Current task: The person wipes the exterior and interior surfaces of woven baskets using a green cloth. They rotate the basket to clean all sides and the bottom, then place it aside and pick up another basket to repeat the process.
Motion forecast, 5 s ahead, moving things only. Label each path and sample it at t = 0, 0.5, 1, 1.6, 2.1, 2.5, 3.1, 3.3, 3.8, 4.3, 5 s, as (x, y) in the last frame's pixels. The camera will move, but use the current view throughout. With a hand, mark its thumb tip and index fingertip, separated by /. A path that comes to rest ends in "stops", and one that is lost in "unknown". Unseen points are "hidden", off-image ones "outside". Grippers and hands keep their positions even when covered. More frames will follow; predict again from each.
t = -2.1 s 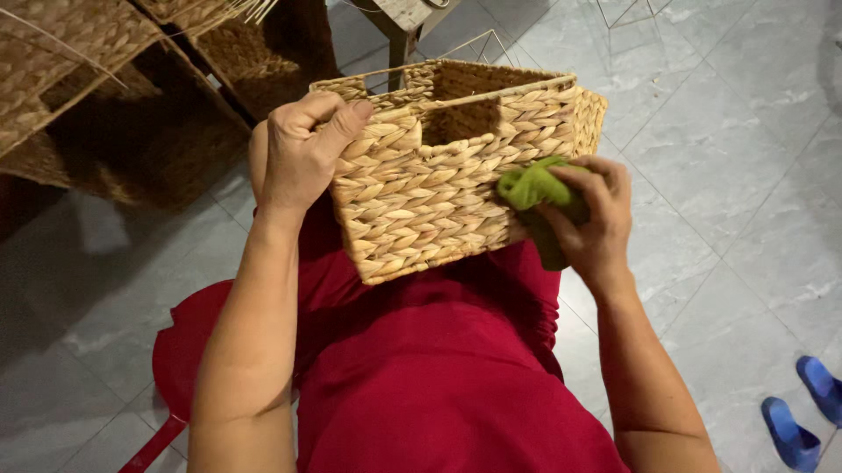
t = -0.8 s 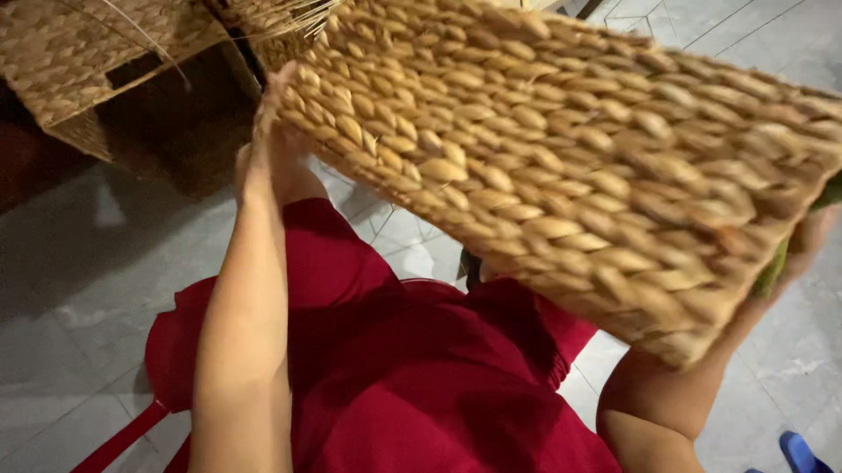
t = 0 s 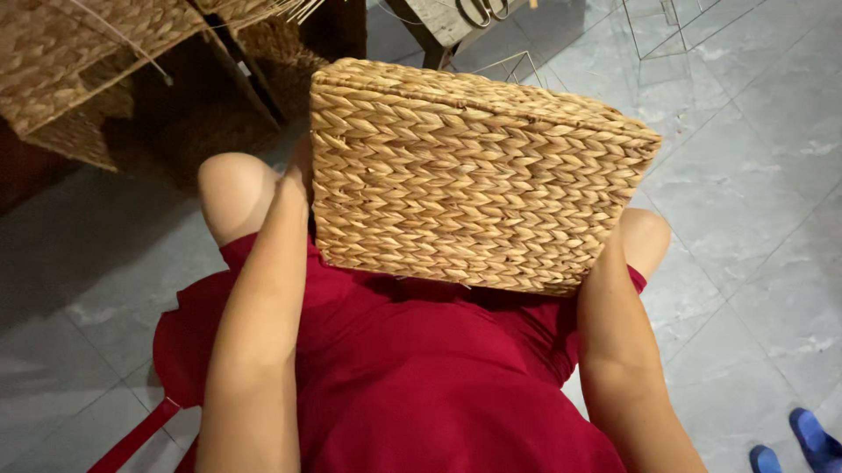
woven rectangular basket: (474, 181) (478, 168) (478, 161) (482, 156) (471, 149) (477, 155) (469, 153) (472, 153) (478, 151) (479, 146) (478, 143)
green cloth: hidden hidden (646, 107) (353, 90) (528, 124) (386, 89) (625, 137) (576, 116) (395, 64) (370, 113) (438, 155)
left hand: (299, 91)/(350, 94) (307, 100)/(360, 96) (326, 69)/(364, 63) (332, 78)/(344, 34) (329, 64)/(335, 22) (345, 68)/(340, 21) (347, 66)/(345, 24) (324, 58)/(341, 20) (330, 71)/(341, 36) (333, 63)/(348, 24) (336, 66)/(341, 27)
right hand: (585, 144)/(565, 133) (591, 124)/(566, 116) (642, 123)/(625, 119) (361, 112)/(368, 60) (535, 126)/(552, 89) (411, 137)/(403, 84) (628, 160)/(635, 119) (577, 144)/(590, 92) (413, 107)/(398, 55) (377, 154)/(366, 109) (441, 197)/(432, 151)

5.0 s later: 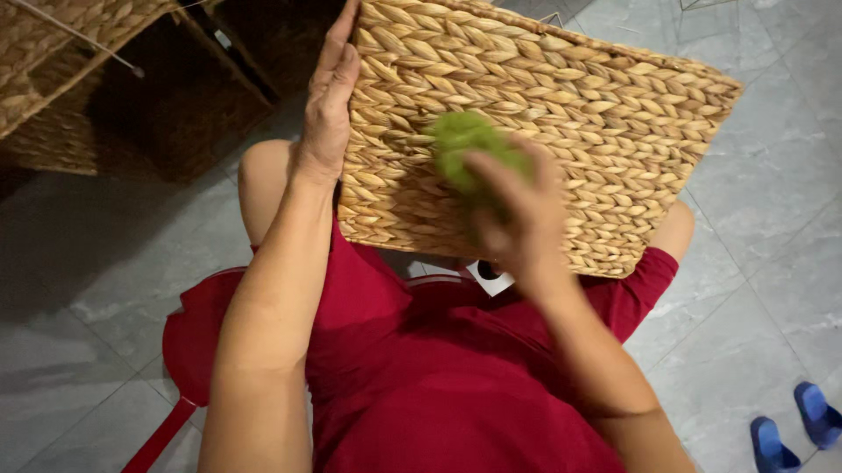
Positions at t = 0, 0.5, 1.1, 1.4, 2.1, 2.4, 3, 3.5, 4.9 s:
woven rectangular basket: (520, 138) (521, 141) (508, 139) (506, 136) (501, 129) (502, 131) (491, 135) (494, 129) (499, 135)
green cloth: (476, 158) (458, 214) (410, 220) (528, 227) (547, 161) (641, 181) (657, 106) (509, 159) (514, 164)
left hand: (354, 55)/(357, 5) (354, 55)/(355, 10) (355, 57)/(346, 3) (353, 55)/outside (348, 42)/outside (351, 45)/outside (346, 46)/outside (345, 41)/outside (332, 47)/outside
right hand: (478, 203)/(470, 156) (478, 251)/(460, 210) (433, 262)/(413, 223) (539, 263)/(534, 226) (549, 202)/(554, 156) (638, 202)/(654, 162) (640, 137)/(667, 89) (512, 217)/(517, 166) (510, 218)/(519, 165)

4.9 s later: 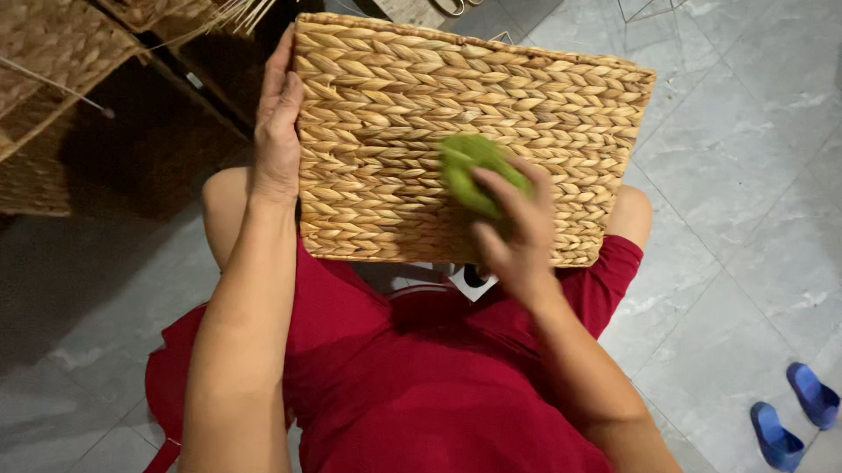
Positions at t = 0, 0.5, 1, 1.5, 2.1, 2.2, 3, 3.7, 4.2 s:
woven rectangular basket: (463, 147) (458, 147) (463, 146) (462, 149) (480, 137) (480, 145) (447, 156) (442, 149) (443, 158)
green cloth: (479, 173) (491, 145) (465, 103) (686, 121) (717, 73) (756, 109) (680, 205) (650, 224) (653, 246)
left hand: (295, 77)/(295, 28) (295, 77)/(295, 30) (299, 79)/(302, 29) (292, 82)/(296, 35) (189, 105)/(204, 70) (166, 65)/(223, 53) (238, 172)/(252, 131) (279, 273)/(281, 253) (274, 219)/(278, 200)
right hand: (481, 226)/(483, 174) (502, 189)/(500, 148) (474, 155)/(475, 100) (690, 124)/(726, 88) (722, 101)/(674, 68) (750, 112)/(703, 70) (690, 175)/(666, 154) (665, 196)/(642, 182) (665, 245)/(642, 218)

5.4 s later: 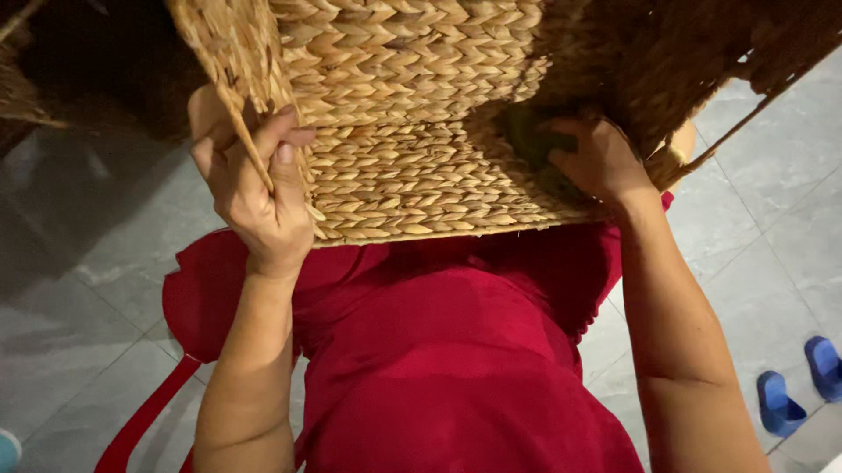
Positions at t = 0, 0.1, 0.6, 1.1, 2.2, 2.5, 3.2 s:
woven rectangular basket: (480, 99) (481, 95) (480, 99) (496, 92) (488, 90) (496, 91) (488, 94)
green cloth: (537, 142) (537, 137) (471, 153) (430, 168) (377, 139) (465, 125) (482, 167)
right hand: (549, 153)/(538, 120) (555, 149)/(547, 119) (498, 180)/(485, 147) (457, 197)/(437, 150) (393, 155)/(379, 122) (483, 147)/(480, 111) (504, 197)/(492, 158)

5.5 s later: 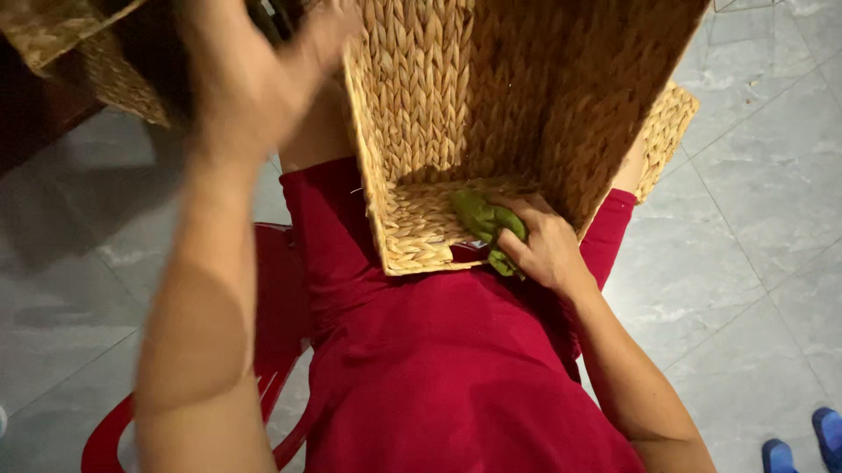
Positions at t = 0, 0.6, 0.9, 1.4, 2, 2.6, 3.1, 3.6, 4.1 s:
woven rectangular basket: (500, 112) (549, 103) (543, 103) (535, 109) (539, 111) (534, 106) (535, 110) (541, 115) (530, 114)
green cloth: (488, 223) (503, 207) (424, 172) (498, 161) (487, 173) (443, 181) (432, 170) (498, 168) (460, 181)
left hand: (344, 59)/outside (414, 138)/(380, 62) (406, 138)/(374, 66) (403, 134)/(371, 64) (401, 132)/(377, 65) (394, 131)/(370, 69) (403, 114)/(372, 35) (406, 116)/(381, 30) (402, 111)/(376, 28)
right hand: (505, 233)/(497, 195) (517, 212)/(515, 177) (425, 187)/(416, 144) (505, 172)/(508, 145) (495, 188)/(496, 156) (463, 204)/(461, 171) (437, 191)/(433, 149) (505, 181)/(511, 158) (474, 200)/(473, 170)

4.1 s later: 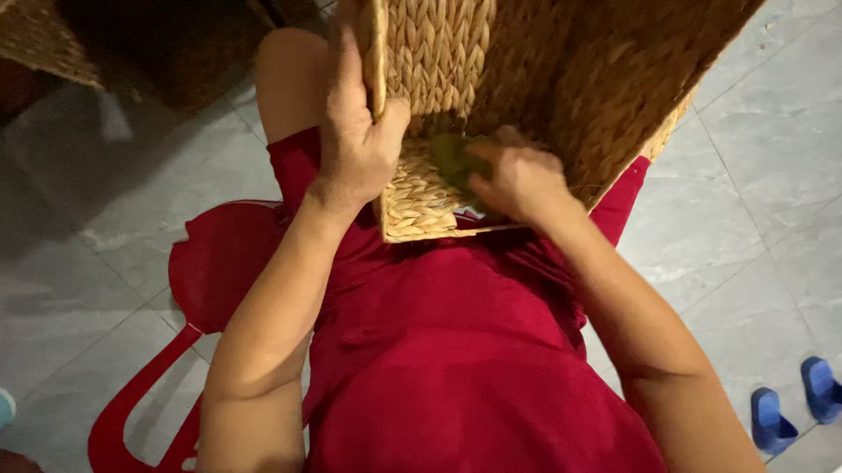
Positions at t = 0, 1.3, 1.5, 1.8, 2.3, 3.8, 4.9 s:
woven rectangular basket: (533, 89) (519, 68) (494, 91) (525, 92) (531, 95) (505, 95) (518, 98)
green cloth: (458, 164) (497, 135) (491, 155) (470, 172) (468, 162) (564, 137) (476, 169)
right hand: (473, 183)/(471, 151) (508, 162)/(504, 115) (496, 163)/(495, 133) (482, 178)/(480, 145) (483, 177)/(479, 148) (561, 152)/(569, 122) (486, 191)/(480, 163)

